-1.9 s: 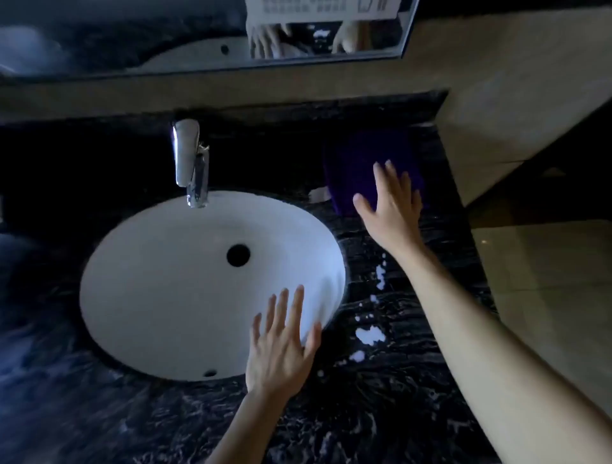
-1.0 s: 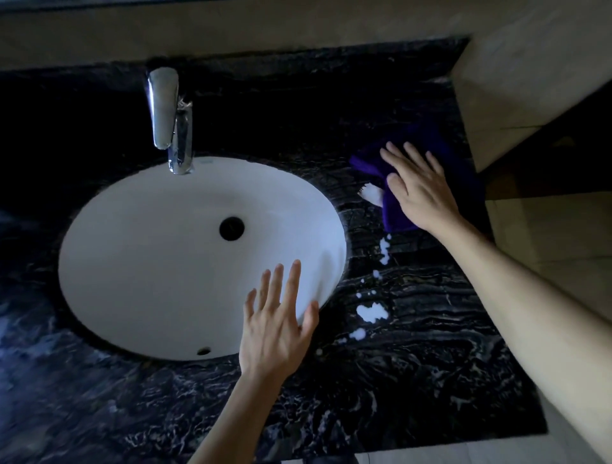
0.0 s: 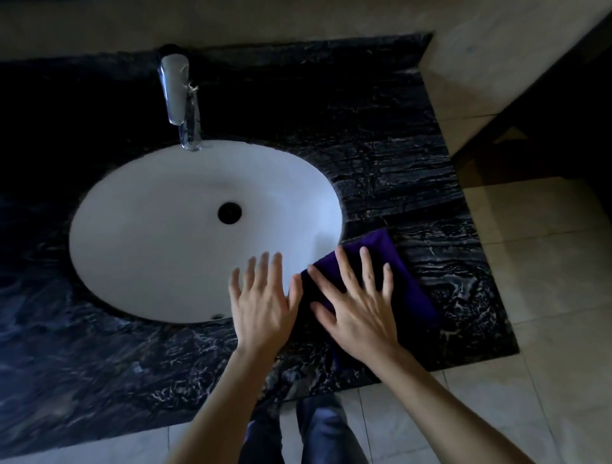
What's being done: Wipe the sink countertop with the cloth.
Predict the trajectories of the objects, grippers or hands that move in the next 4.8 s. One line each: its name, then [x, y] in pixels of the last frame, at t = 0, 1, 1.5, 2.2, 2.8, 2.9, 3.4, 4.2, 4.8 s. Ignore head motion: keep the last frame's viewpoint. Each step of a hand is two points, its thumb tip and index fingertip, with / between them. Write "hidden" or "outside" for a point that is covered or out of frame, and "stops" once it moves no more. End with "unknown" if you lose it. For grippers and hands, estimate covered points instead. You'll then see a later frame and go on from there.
purple cloth: [368, 298] [402, 256] [372, 329] [372, 265] [190, 374] [210, 373] [240, 357] [190, 370] [202, 367]
left hand: [294, 276]/[275, 260] [299, 283]/[281, 269] [295, 286]/[286, 302] [253, 305]/[239, 302] [133, 335]/[140, 315] [139, 337]/[140, 316] [139, 331]/[143, 317] [131, 334]/[139, 321] [134, 331]/[141, 319]
right hand: [316, 305]/[315, 268] [358, 251]/[359, 219] [316, 337]/[317, 300] [342, 263]/[338, 231] [147, 372]/[151, 324] [178, 362]/[182, 320] [203, 345]/[225, 308] [154, 368]/[170, 324] [169, 362]/[191, 321]

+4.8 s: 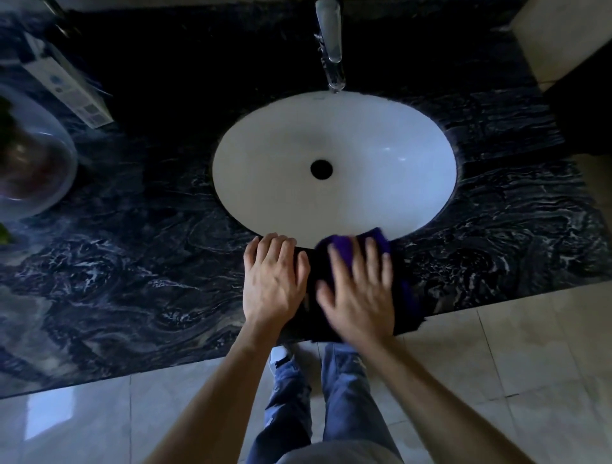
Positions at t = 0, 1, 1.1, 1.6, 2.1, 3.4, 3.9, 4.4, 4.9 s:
purple cloth: [359, 285] [277, 298] [244, 294] [121, 314] [208, 293] [160, 183] [138, 227] [183, 143] [204, 95]
left hand: [297, 252]/[290, 248] [161, 305]/[143, 281] [124, 318]/[105, 298] [67, 351]/[50, 333] [132, 303]/[110, 283] [131, 278]/[99, 265] [135, 275]/[103, 264] [161, 193]/[138, 181] [181, 195]/[153, 180]
right hand: [325, 282]/[337, 249] [238, 323]/[234, 277] [204, 322]/[194, 276] [82, 349]/[64, 321] [167, 318]/[158, 279] [126, 206]/[111, 186] [112, 265]/[84, 246] [155, 167]/[142, 146] [165, 99]/[156, 78]

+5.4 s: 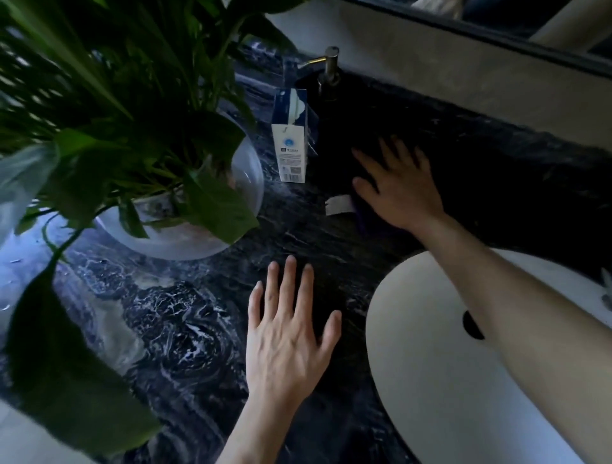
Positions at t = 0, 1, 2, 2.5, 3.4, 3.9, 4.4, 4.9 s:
purple cloth: [400, 191] [382, 212] [502, 222] [422, 195] [372, 218] [297, 443] [421, 221] [505, 226]
left hand: [333, 311]/[302, 268] [328, 310]/[299, 272] [392, 221]/[372, 190] [389, 217]/[366, 189] [320, 226]/[313, 200] [297, 263]/[300, 229] [292, 255]/[291, 228] [289, 254]/[287, 225]
right hand: [357, 180]/[358, 149] [345, 215]/[342, 181] [463, 200]/[470, 175] [389, 185]/[388, 161] [337, 210]/[341, 182] outside/[235, 427] [381, 204]/[386, 179] [468, 194]/[487, 173]

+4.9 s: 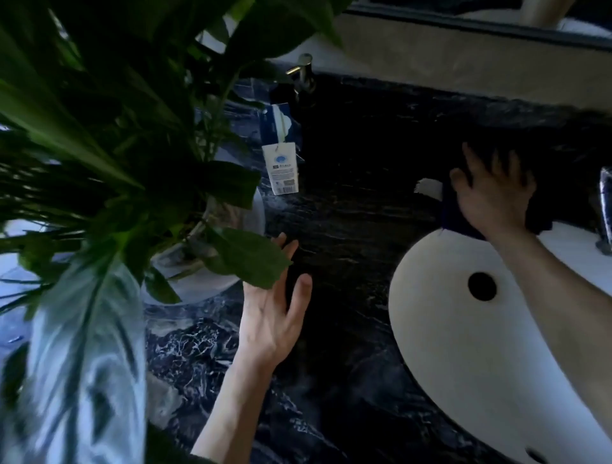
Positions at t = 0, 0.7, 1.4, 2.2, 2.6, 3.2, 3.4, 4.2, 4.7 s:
purple cloth: [495, 193] [331, 376] outside outside outside outside outside outside outside
left hand: [306, 269]/[293, 238] [297, 321]/[279, 281] [445, 450]/[410, 396] outside/[568, 459] outside outside outside outside outside
right hand: [456, 170]/[468, 146] [274, 399]/[271, 340] outside outside outside outside outside outside outside

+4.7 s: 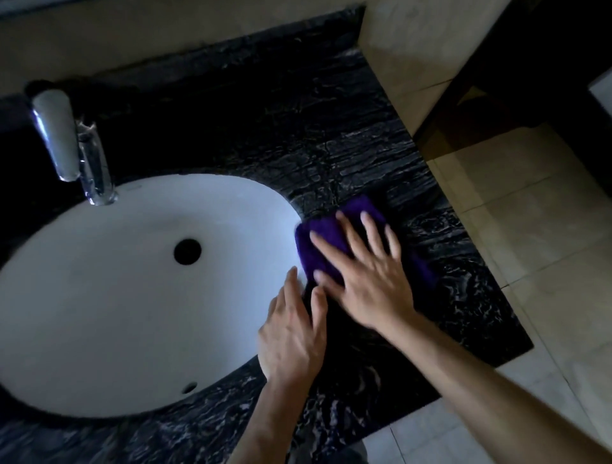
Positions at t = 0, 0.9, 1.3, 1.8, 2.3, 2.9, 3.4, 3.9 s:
purple cloth: [361, 256] [364, 177] [430, 362] [370, 170] [379, 256] [340, 136] [375, 124] [327, 159]
left hand: [320, 286]/[298, 263] [333, 240]/[305, 226] [327, 236]/[305, 228] [341, 219]/[301, 214] [333, 222]/[306, 207] [326, 216]/[292, 205] [333, 188]/[279, 191] [352, 192]/[285, 195]
right hand: [318, 274]/[316, 234] [327, 181]/[327, 149] [387, 369]/[381, 326] [330, 175]/[333, 143] [335, 274]/[331, 234] [310, 140]/[309, 112] [344, 124]/[347, 94] [297, 193]/[283, 155]

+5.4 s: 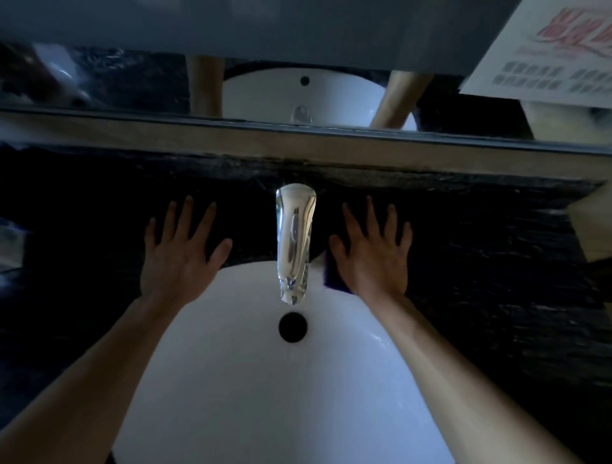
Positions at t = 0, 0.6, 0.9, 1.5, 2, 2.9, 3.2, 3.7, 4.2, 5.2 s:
purple cloth: [368, 247] [461, 255] [361, 251] [412, 257] [488, 252] [562, 416] outside outside [560, 287] outside
left hand: [225, 242]/[205, 211] [224, 239]/[205, 208] [223, 240]/[205, 208] [223, 239]/[205, 208] [222, 239]/[207, 205] [318, 352]/[293, 324] outside outside/[452, 443] outside/[455, 438] outside/[450, 450]
right hand: [335, 238]/[347, 211] [426, 244]/[437, 218] [326, 247]/[327, 219] [381, 245]/[393, 216] [462, 246]/[463, 222] [513, 405]/[523, 361] outside/[468, 441] [542, 459]/[545, 407] [540, 281]/[540, 251] outside

